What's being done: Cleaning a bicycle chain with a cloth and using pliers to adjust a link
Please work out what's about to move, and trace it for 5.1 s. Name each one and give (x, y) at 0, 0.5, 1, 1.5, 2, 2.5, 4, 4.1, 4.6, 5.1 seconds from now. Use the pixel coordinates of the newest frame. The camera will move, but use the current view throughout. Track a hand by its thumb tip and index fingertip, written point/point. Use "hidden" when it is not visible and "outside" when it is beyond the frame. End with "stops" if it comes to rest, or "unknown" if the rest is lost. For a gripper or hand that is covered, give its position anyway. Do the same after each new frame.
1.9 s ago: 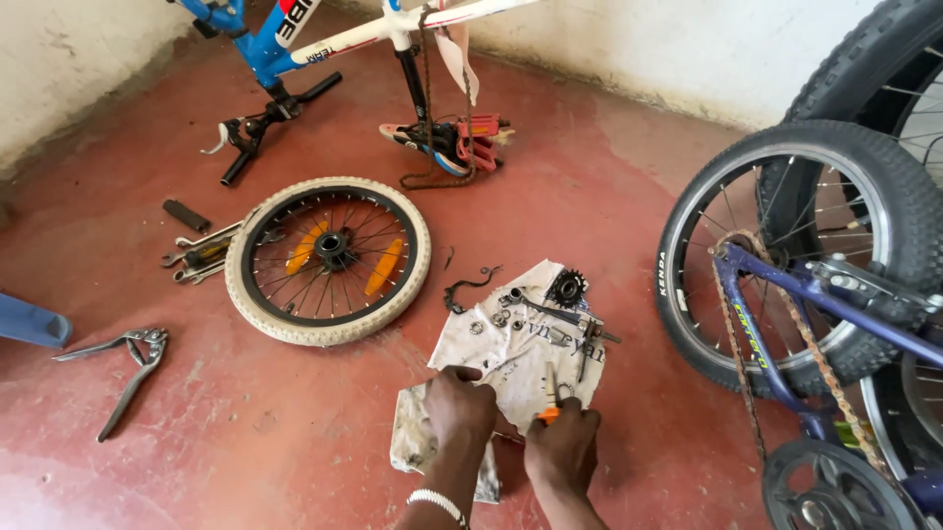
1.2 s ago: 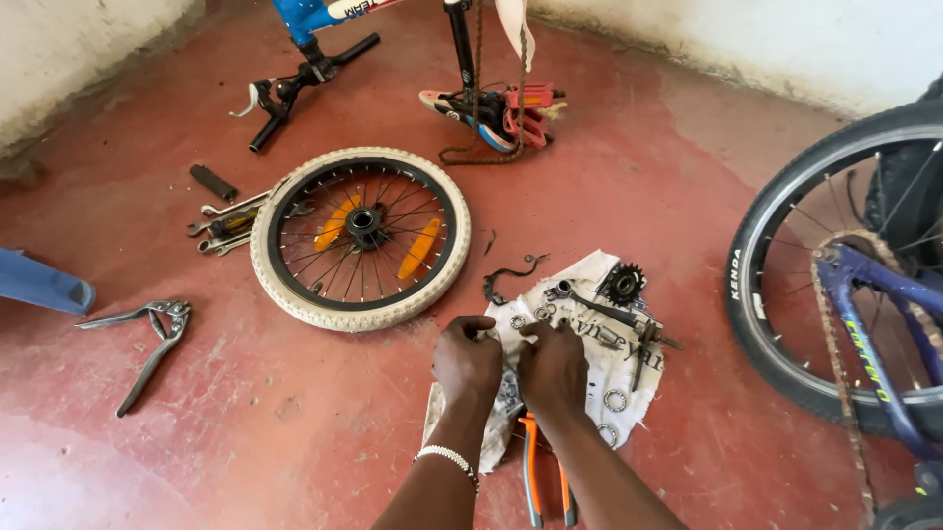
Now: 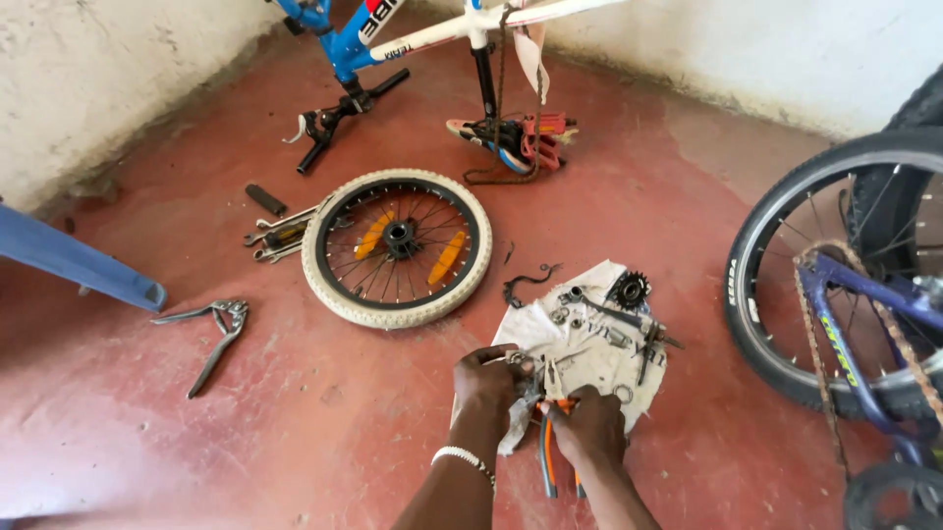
orange-handled pliers: (556, 418) (537, 396) (590, 340) (593, 343) (594, 336) (604, 329) (594, 324) (593, 321) (600, 321) (591, 323)
grease-stained wiping rag: (514, 408) (501, 396) (516, 401) (530, 416) (518, 402) (509, 405) (532, 397) (530, 395) (524, 405) (527, 396)
small metal bearing ring: (516, 358) (521, 350) (527, 341) (534, 331) (548, 328) (562, 319) (552, 300) (551, 298) (560, 304) (546, 307)
left hand: (523, 367)/(516, 350) (519, 341)/(519, 346) (536, 320)/(527, 316) (531, 337)/(526, 318) (535, 355)/(551, 313) (504, 325)/(518, 336) (536, 296)/(538, 309) (536, 292)/(539, 313) (517, 299)/(534, 308) (548, 303)/(540, 310)
right hand: (547, 405)/(571, 406) (537, 384)/(549, 377) (565, 341)/(581, 340) (561, 337)/(557, 342) (561, 333)/(558, 340) (569, 321)/(569, 326) (557, 319)/(551, 300) (559, 316)/(553, 297) (563, 318)/(562, 293) (544, 324)/(552, 294)

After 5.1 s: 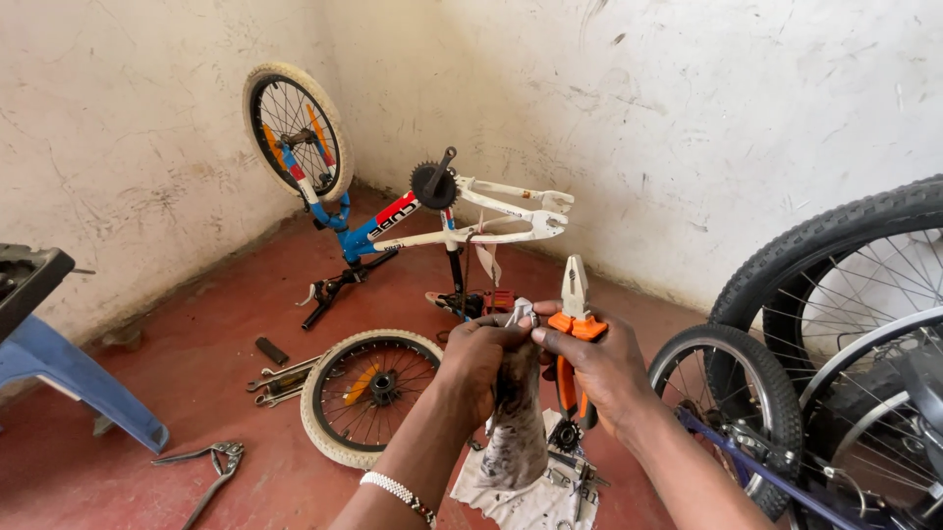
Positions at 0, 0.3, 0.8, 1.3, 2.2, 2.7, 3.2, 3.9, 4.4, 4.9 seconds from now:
orange-handled pliers: (576, 336) (571, 337) (568, 333) (569, 331) (576, 332) (568, 336) (580, 348) (583, 355) (586, 358) (578, 353)
grease-stained wiping rag: (514, 409) (509, 409) (503, 416) (506, 418) (513, 407) (522, 386) (521, 408) (526, 400) (531, 411) (523, 400)
left hand: (535, 315)/(528, 322) (525, 319)/(514, 327) (534, 306)/(532, 318) (518, 306)/(519, 321) (526, 310)/(525, 324) (529, 300)/(536, 314) (543, 317)/(550, 314) (542, 322)/(544, 325) (544, 321)/(549, 324) (534, 321)/(540, 341)
right hand: (531, 337)/(539, 306) (526, 337)/(537, 306) (540, 341)/(540, 312) (531, 334)/(542, 308) (538, 331)/(549, 305) (530, 328)/(540, 315) (542, 317)/(555, 326) (550, 322)/(561, 335) (534, 315)/(567, 336) (528, 349)/(541, 320)

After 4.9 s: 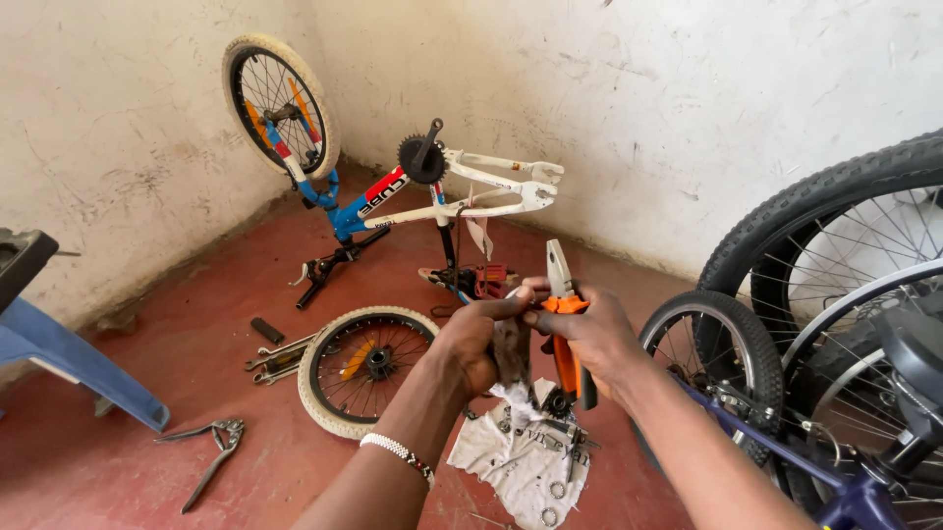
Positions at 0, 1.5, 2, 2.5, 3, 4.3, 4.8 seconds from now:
orange-handled pliers: (566, 319) (593, 326) (588, 294) (579, 298) (579, 294) (579, 296) (590, 282)
grease-stained wiping rag: (513, 368) (524, 374) (517, 340) (538, 377) (531, 333) (495, 395) (510, 369)
left hand: (522, 290)/(529, 310) (512, 263)/(512, 280) (511, 266)/(515, 287) (518, 266)/(524, 294) (537, 279)/(536, 290) (529, 275)/(526, 291) (505, 272)/(507, 284)
right hand: (516, 317)/(529, 288) (567, 321)/(586, 315) (548, 273)/(567, 272) (536, 283)/(555, 273) (532, 273)/(554, 269) (546, 291)/(560, 276) (556, 274)/(573, 272)

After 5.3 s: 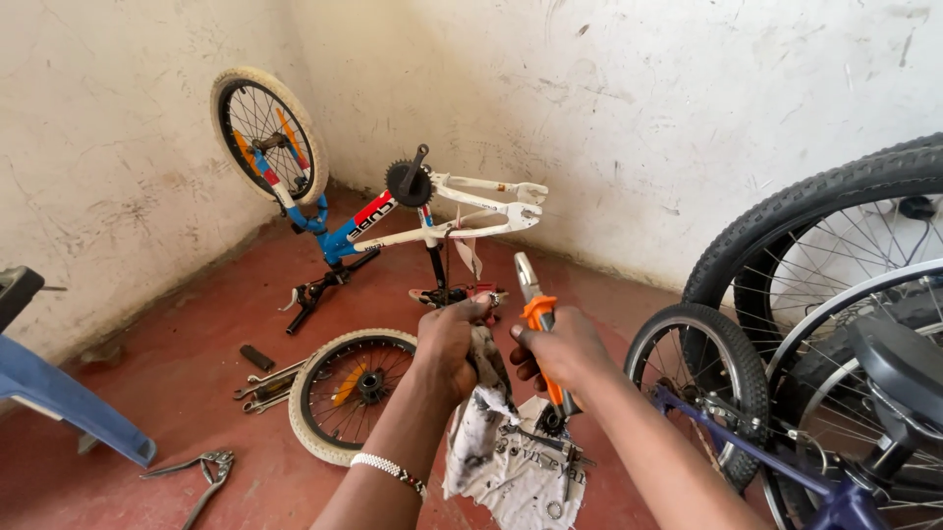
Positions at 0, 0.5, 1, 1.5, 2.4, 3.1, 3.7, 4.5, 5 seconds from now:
orange-handled pliers: (542, 324) (532, 348) (529, 351) (526, 354) (525, 355) (533, 358) (532, 359) (526, 362) (533, 359)
small metal bearing ring: (497, 299) (487, 297) stops
left hand: (487, 299)/(488, 306) (476, 291)/(475, 296) (472, 289)/(469, 296) (470, 296)/(468, 298) (469, 297)/(464, 301) (477, 297)/(473, 296) (474, 297)/(474, 297) (469, 306)/(469, 304) (478, 299)/(477, 297)
right hand: (516, 332)/(526, 342) (519, 367)/(526, 378) (517, 374)/(528, 383) (517, 374)/(537, 385) (515, 377)/(531, 384) (515, 369)/(520, 383) (516, 378)/(526, 397) (517, 380)/(532, 390) (517, 381)/(522, 397)

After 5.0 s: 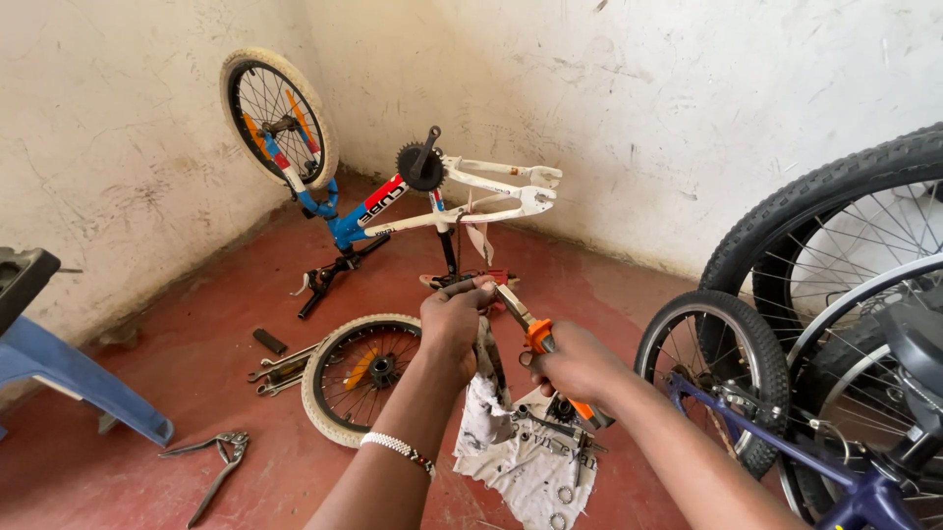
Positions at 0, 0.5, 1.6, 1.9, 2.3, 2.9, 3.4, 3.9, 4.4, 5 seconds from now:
right hand: (528, 365)/(534, 381) (536, 361)/(539, 367) (542, 368)/(551, 372) (544, 363)/(554, 364) (541, 368)/(547, 370) (540, 366)/(542, 377) (539, 364)/(542, 373) (536, 366)/(540, 371) (538, 366)/(544, 372) (543, 369)/(548, 376)

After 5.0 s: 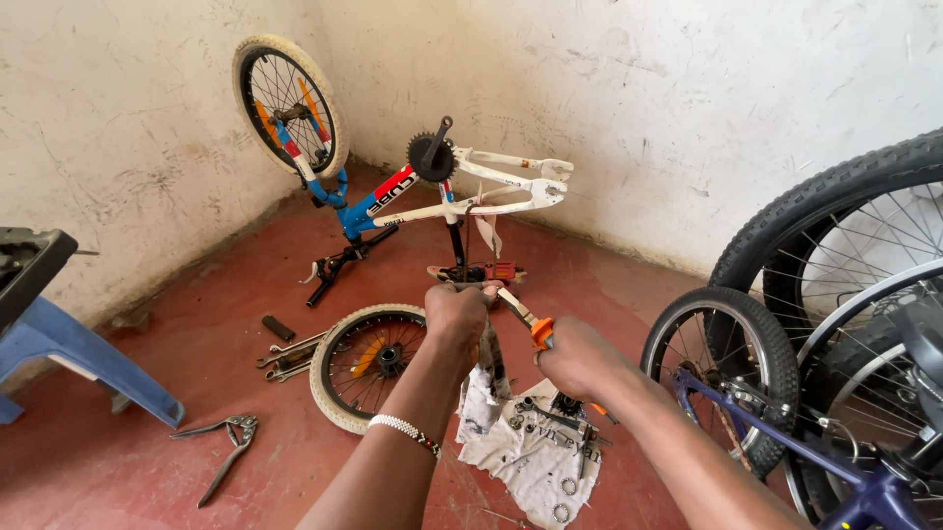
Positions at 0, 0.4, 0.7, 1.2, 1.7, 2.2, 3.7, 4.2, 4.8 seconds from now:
grease-stained wiping rag: (483, 380) (488, 378) (501, 370) (489, 375) (493, 375) (481, 377) (491, 377) (483, 379) (482, 383)
left hand: (490, 287)/(486, 288) (497, 277)/(495, 277) (494, 279)/(508, 271) (504, 275)/(511, 271) (504, 278)/(500, 280) (501, 283)/(495, 284) (500, 277)/(501, 277) (503, 280)/(496, 282) (504, 287)/(500, 288)

